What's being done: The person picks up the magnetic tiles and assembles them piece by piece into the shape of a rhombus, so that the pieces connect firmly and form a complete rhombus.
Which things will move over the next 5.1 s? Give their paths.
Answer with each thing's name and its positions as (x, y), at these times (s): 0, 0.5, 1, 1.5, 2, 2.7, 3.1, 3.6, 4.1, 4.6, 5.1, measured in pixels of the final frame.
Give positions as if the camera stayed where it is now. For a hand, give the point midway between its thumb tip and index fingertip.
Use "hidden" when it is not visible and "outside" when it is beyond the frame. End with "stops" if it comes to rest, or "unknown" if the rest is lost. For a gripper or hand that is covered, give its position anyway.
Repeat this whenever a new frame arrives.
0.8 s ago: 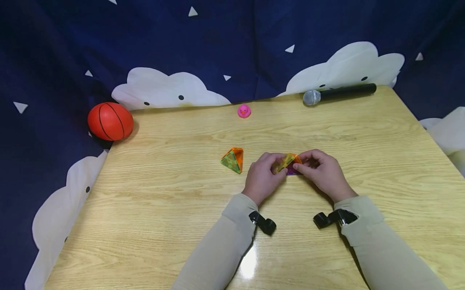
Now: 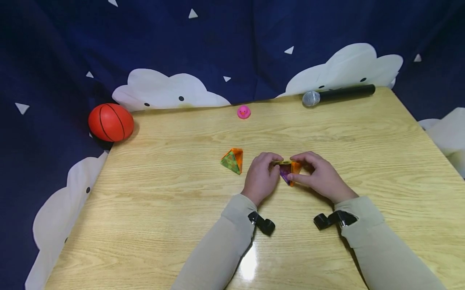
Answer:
green and orange magnetic tile pyramid: (233, 160) (233, 160) (233, 160) (235, 159) (236, 160) (239, 166) (247, 168) (253, 167) (257, 166) stops
orange, purple and yellow magnetic tile assembly: (288, 171) (290, 171) (290, 170) (290, 170) (290, 169) (288, 167) (284, 166) (276, 165) stops
left hand: (282, 162) (274, 149) (255, 144) (239, 143) (244, 151) (245, 162) (252, 164) (260, 164) (249, 163) stops

